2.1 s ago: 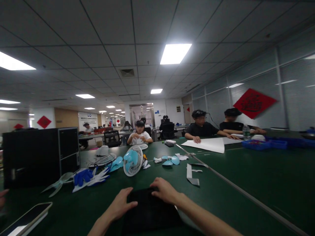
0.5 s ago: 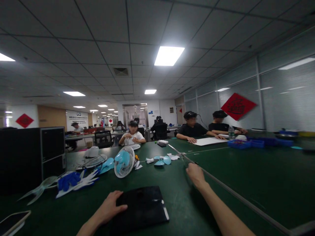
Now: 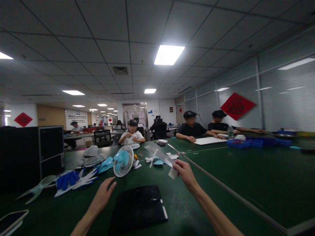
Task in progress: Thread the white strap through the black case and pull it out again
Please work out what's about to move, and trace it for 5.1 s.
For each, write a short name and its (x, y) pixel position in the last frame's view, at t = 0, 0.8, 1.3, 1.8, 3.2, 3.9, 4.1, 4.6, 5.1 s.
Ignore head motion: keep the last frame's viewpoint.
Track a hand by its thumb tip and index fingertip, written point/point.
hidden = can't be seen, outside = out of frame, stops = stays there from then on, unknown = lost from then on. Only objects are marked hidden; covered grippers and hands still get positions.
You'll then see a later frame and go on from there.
white translucent strap with tabs: (159, 155) (137, 194) (138, 210) stops
left hand: (116, 183)/(116, 178) (123, 195)/(119, 203) (125, 213)/(118, 218) (124, 214)/(119, 218) (125, 214)/(140, 214) (126, 214)/(139, 214) (126, 213)/(138, 214) (122, 216)/(129, 217) (120, 218)/(123, 217)
right hand: (173, 164)/(173, 168) (160, 194)/(160, 194) (162, 203)/(161, 205) (161, 203)/(159, 204) (147, 217)/(138, 220) (145, 232)/(137, 230) (152, 209)/(147, 211) (164, 205)/(157, 208) (164, 205)/(159, 207)

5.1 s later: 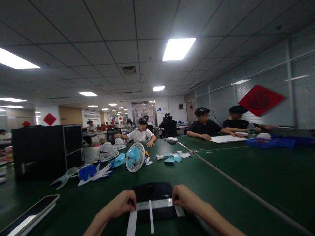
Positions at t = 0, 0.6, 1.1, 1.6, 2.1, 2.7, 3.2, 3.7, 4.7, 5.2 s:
flat black case: (153, 201) (152, 202) (151, 205) (194, 184) (236, 199) (236, 197) (236, 197) (236, 197) (236, 197) (233, 196)
white translucent strap with tabs: (151, 205) (151, 205) (151, 205) (151, 205) (151, 205) (151, 205) (225, 192) (198, 159) (189, 175) (189, 175)
left hand: (134, 211)/(137, 210) (122, 191)/(122, 193) (115, 193)/(113, 189) stops
right hand: (177, 203)/(171, 204) (167, 193)/(163, 190) (152, 191)/(150, 187) (194, 174)/(193, 174) (238, 186)/(237, 187) (252, 207)/(256, 212) (251, 209)/(246, 208) (215, 171)/(213, 172) (214, 174)/(214, 173) (237, 185)/(238, 187)

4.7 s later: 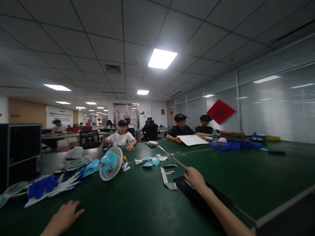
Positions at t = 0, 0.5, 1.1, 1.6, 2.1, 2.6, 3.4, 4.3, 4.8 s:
flat black case: (198, 193) (199, 193) (183, 181) (133, 210) (127, 213) (123, 212) stops
white translucent strap with tabs: (165, 177) (165, 177) (165, 177) (165, 177) (165, 177) (165, 177) (164, 175) (138, 167) (124, 191)
left hand: (82, 210)/(79, 204) (82, 210)/(79, 204) (82, 209)/(82, 204) (87, 203)/(86, 197) (112, 212)/(111, 194) (107, 213)/(107, 196) (108, 211)/(107, 196) (98, 182)/(102, 178) (109, 192)/(105, 201)
right hand: (186, 174)/(185, 174) (202, 182)/(203, 184) (188, 171)/(188, 172) (134, 195)/(133, 192) (137, 203)/(136, 186) (140, 204)/(138, 189) (165, 183)/(166, 179) (155, 173)/(156, 177) (145, 189)/(146, 192)

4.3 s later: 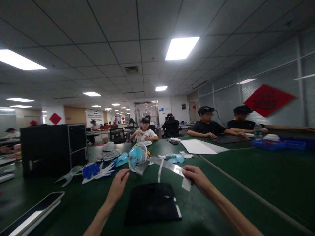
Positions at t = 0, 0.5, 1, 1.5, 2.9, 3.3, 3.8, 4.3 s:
white translucent strap with tabs: (163, 163) (152, 184) (149, 204) stops
left hand: (129, 173)/(131, 170) (139, 183)/(137, 191) (137, 202)/(131, 207) (137, 205)/(133, 209) (140, 207)/(152, 208) stops
right hand: (181, 170)/(183, 175) (172, 185)/(174, 188) (172, 202)/(171, 201) (171, 201)/(169, 200) (156, 224)/(149, 219) outside/(147, 227) (154, 233)/(146, 214) (162, 213)/(158, 212)

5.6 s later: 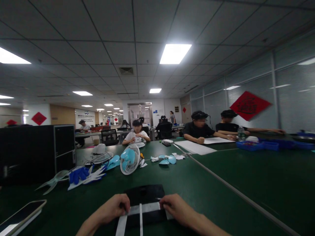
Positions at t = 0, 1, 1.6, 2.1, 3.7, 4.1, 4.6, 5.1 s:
flat black case: (144, 205) (142, 207) (209, 192) (225, 198) (228, 200) stops
white translucent strap with tabs: (142, 208) (207, 187) (207, 187) (207, 187) (214, 190) (199, 166) (185, 171) (184, 173)
left hand: (123, 214)/(129, 215) (106, 195)/(104, 190) (107, 197)/(104, 192) stops
right hand: (164, 206)/(158, 207) (144, 192)/(142, 189) (208, 176)/(207, 179) (228, 186)/(228, 189) (236, 210)/(235, 210) (218, 182)/(217, 184) (186, 175)/(186, 172) (213, 177)/(214, 178)

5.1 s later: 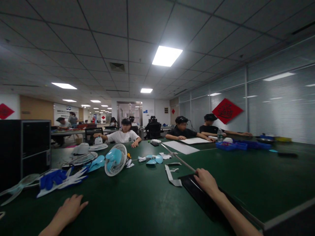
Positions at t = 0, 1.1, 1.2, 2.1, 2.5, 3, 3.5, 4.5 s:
flat black case: (206, 194) (183, 184) (170, 190) (133, 206) (132, 205) stops
white translucent strap with tabs: (169, 174) (169, 174) (169, 174) (169, 174) (169, 174) (169, 174) (171, 171) (135, 175)
left hand: (86, 202)/(83, 197) (86, 202)/(84, 197) (86, 201)/(84, 196) (105, 197)/(104, 187) (117, 205)/(117, 190) (117, 203)/(116, 189) (117, 203)/(117, 189) (112, 174)/(116, 179)
right hand: (196, 175)/(196, 176) (184, 171)/(183, 170) (171, 174)/(169, 173) (139, 194)/(138, 182) (146, 199)/(144, 183) (161, 178)/(163, 173) (174, 180)/(173, 178) (157, 180)/(157, 182)

